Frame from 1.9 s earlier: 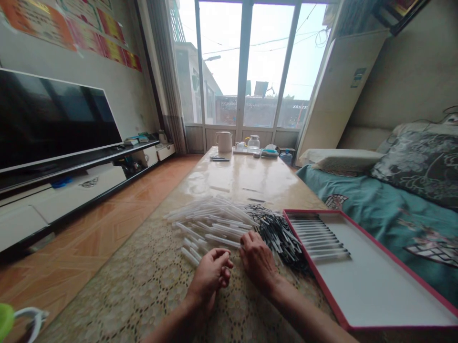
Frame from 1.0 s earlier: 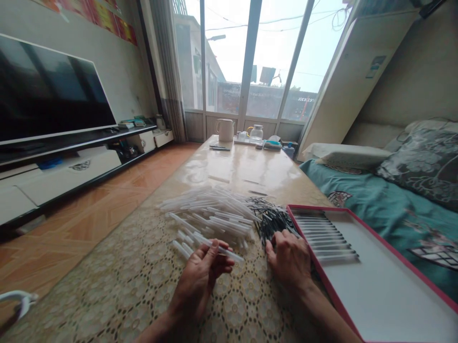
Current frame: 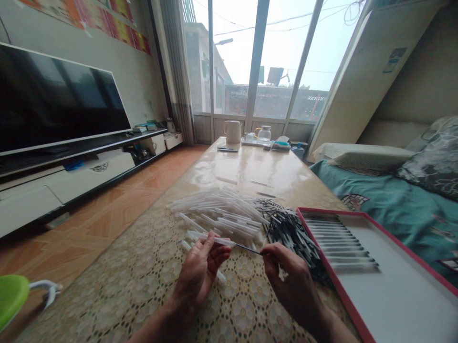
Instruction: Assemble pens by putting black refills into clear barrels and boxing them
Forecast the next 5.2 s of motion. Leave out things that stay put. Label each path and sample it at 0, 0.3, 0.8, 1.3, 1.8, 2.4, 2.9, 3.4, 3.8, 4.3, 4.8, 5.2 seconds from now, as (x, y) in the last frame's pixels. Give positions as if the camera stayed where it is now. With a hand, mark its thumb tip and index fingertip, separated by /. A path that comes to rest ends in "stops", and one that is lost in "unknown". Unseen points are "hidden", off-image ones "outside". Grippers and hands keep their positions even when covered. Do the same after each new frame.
clear pen barrel: (211, 239) (218, 241) (223, 242) (224, 244) (229, 247) stops
left hand: (214, 236)/(217, 237) (223, 241)/(223, 239) (221, 244)/(224, 240) (223, 245)/(224, 240) (232, 246)/(232, 243) (237, 248)/(235, 247) stops
right hand: (267, 258)/(261, 259) (265, 260)/(259, 262) (293, 244)/(292, 246) (297, 257)/(296, 258) (261, 260)/(261, 259) (257, 259)/(257, 259) (257, 257)/(257, 260) (258, 256)/(259, 270) (258, 257)/(259, 272) (258, 254)/(260, 273) (258, 255)/(261, 279) (255, 248)/(257, 270)

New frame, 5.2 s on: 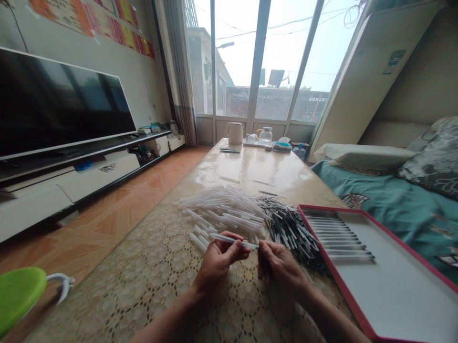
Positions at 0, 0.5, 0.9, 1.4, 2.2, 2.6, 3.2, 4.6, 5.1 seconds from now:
clear pen barrel: (233, 241) (235, 234) (255, 223) (261, 225) (251, 236) (250, 237) (246, 238) (274, 218) (349, 257)
left hand: (244, 240)/(242, 240) (240, 237)/(236, 231) (238, 238)/(238, 229) (232, 242)/(238, 242) (229, 226)/(229, 229) (232, 229)/(231, 232) (237, 232)/(234, 240) (227, 227)/(226, 219) (221, 221)/(220, 216)
right hand: (259, 239)/(260, 259) (251, 245)/(246, 248) (265, 239)/(259, 236) (270, 241)/(263, 236) (262, 249)/(257, 250) (261, 251)/(257, 252) (258, 249)/(257, 254) (290, 232)/(285, 236) (364, 258)/(367, 269)

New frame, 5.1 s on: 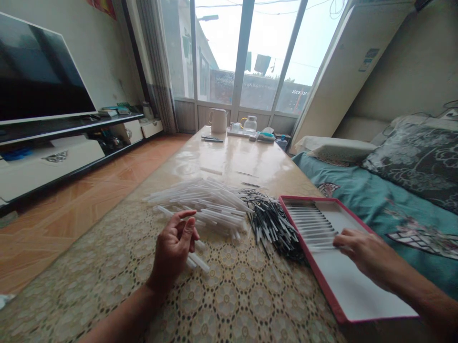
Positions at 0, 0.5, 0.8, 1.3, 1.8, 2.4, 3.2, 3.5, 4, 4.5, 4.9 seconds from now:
clear pen barrel: hidden hidden hidden (192, 241) (192, 241) (192, 241) (197, 229) (202, 235) (213, 237) (211, 233) (211, 229)
black pen refill: hidden hidden hidden hidden hidden (244, 232) (236, 234) (234, 237) hidden hidden hidden
left hand: (196, 221)/(196, 214) (191, 218)/(192, 214) (189, 216)/(189, 213) (191, 217)/(191, 214) (185, 214)/(185, 210) (182, 236)/(194, 232) (198, 230)/(203, 233) (205, 234)/(207, 239) (216, 239)/(218, 239) (210, 235)/(214, 233) (207, 234)/(217, 227)

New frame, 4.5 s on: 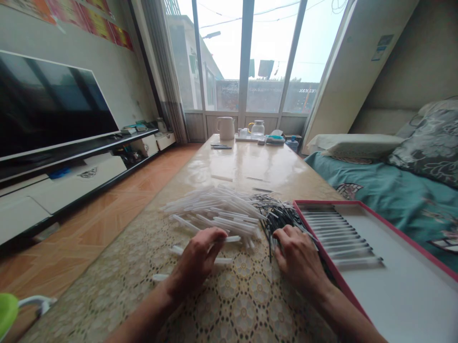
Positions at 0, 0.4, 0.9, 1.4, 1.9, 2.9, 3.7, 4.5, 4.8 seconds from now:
clear pen barrel: (225, 240) (225, 237) (211, 236) (216, 236) (219, 237) (224, 237) (228, 241) stops
left hand: (224, 242)/(228, 241) (221, 242)/(230, 235) (214, 225)/(214, 230) (226, 235)/(199, 214) (223, 233)/(223, 237) (226, 236)/(225, 235) (231, 241)/(230, 239) stops
right hand: (282, 245)/(276, 244) (275, 243)/(273, 242) (292, 240)/(289, 241) (296, 250)/(294, 251) (303, 249)/(300, 251) (255, 253)/(256, 252) (252, 250)/(254, 253) (255, 249)/(255, 262) (256, 247)/(256, 265)

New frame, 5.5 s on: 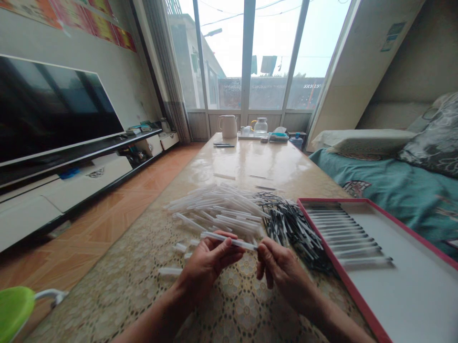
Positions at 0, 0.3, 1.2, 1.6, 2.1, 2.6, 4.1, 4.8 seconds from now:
clear pen barrel: (229, 240) (229, 240) (246, 233) (242, 236) (241, 237) (239, 241) (248, 258) (364, 268)
clear pen cap: hidden hidden hidden (203, 236) (216, 232) (218, 239) hidden hidden
left hand: (233, 240)/(234, 239) (233, 241)/(234, 239) (192, 244)/(200, 242) (203, 239)/(205, 241) (219, 234)/(218, 235) (221, 240)/(220, 241) (242, 253)/(240, 246) (228, 233)/(226, 230)
right hand: (258, 247)/(260, 264) (257, 249)/(258, 264) (262, 246)/(260, 253) (264, 244)/(257, 242) (267, 245)/(258, 242) (267, 244)/(259, 244) (261, 261)/(265, 276) (381, 270)/(384, 279)

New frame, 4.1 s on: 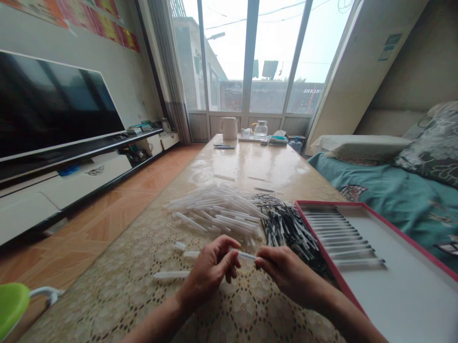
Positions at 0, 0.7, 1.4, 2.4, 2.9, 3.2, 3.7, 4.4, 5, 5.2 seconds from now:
clear pen barrel: (246, 255) (358, 268) (360, 264) stops
clear pen barrel: (197, 254) (197, 254) (197, 254) (228, 239) (222, 235) (214, 232) (209, 229) (213, 229) (216, 227) (217, 230)
black pen refill: hidden hidden hidden hidden hidden (291, 216) (257, 235) (255, 234) hidden hidden
left hand: (241, 251)/(239, 245) (227, 232)/(226, 229) (215, 224)/(214, 224) (231, 236)/(232, 238) (225, 234)/(226, 234) (216, 229)/(219, 230) (210, 227)/(213, 228) (213, 228)/(215, 227) (212, 227)/(217, 225) (217, 229)/(219, 229)
right hand: (258, 260)/(262, 275) (374, 271)/(376, 280) (282, 261)/(280, 270) (263, 244)/(260, 246) (289, 229)/(290, 232) (299, 224)/(301, 224) (279, 240)/(282, 243) (275, 237)/(277, 240) (296, 230)/(291, 227) (294, 239)/(290, 238)

